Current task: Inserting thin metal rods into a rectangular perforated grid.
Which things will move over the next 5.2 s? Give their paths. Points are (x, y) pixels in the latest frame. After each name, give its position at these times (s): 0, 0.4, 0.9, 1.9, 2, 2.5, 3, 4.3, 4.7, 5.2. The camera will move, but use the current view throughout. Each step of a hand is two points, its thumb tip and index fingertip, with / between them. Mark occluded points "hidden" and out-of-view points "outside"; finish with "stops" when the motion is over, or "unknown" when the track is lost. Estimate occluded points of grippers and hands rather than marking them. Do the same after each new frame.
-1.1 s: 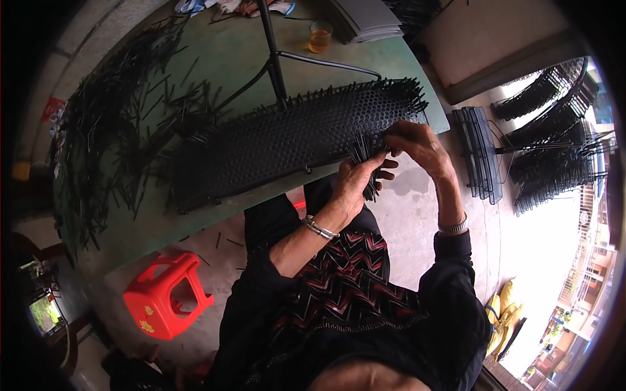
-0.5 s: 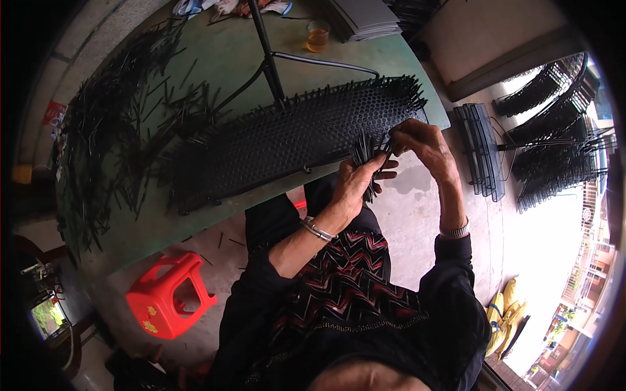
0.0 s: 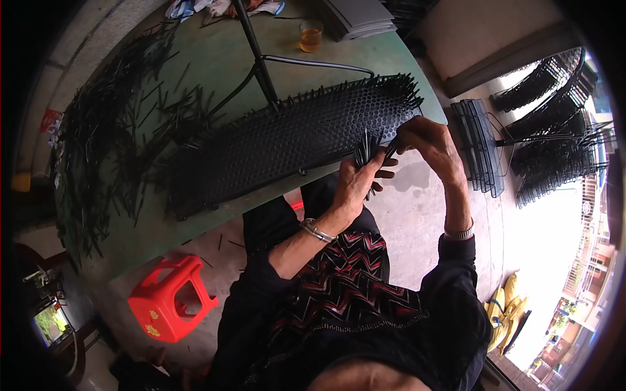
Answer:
pair of thin black rods: (392, 148) (422, 92) (418, 92) (415, 90) (412, 91) (411, 91) (411, 93) hidden hidden hidden
pair of thin black rods: hidden hidden hidden hidden hidden hidden hidden (385, 149) (423, 116) (424, 103)
right hand: (406, 133)/(403, 132) (435, 89)/(436, 86) (428, 88)/(430, 86) (423, 82)/(422, 80) (420, 85)/(418, 83) (413, 83)/(415, 77) (417, 84)/(420, 83) (393, 142)/(392, 142) (444, 113)/(441, 109) (443, 103)/(441, 97)

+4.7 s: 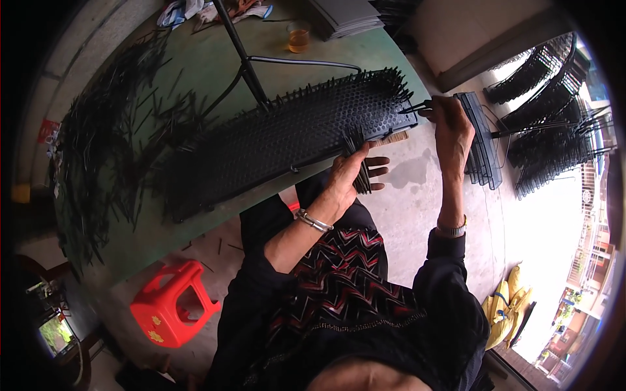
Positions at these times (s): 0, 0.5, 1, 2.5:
pair of thin black rods: (413, 109) (414, 96) (407, 94) hidden
right hand: (434, 105)/(431, 100) (433, 94)/(431, 89) (417, 93)/(415, 87) (447, 101)/(444, 96)

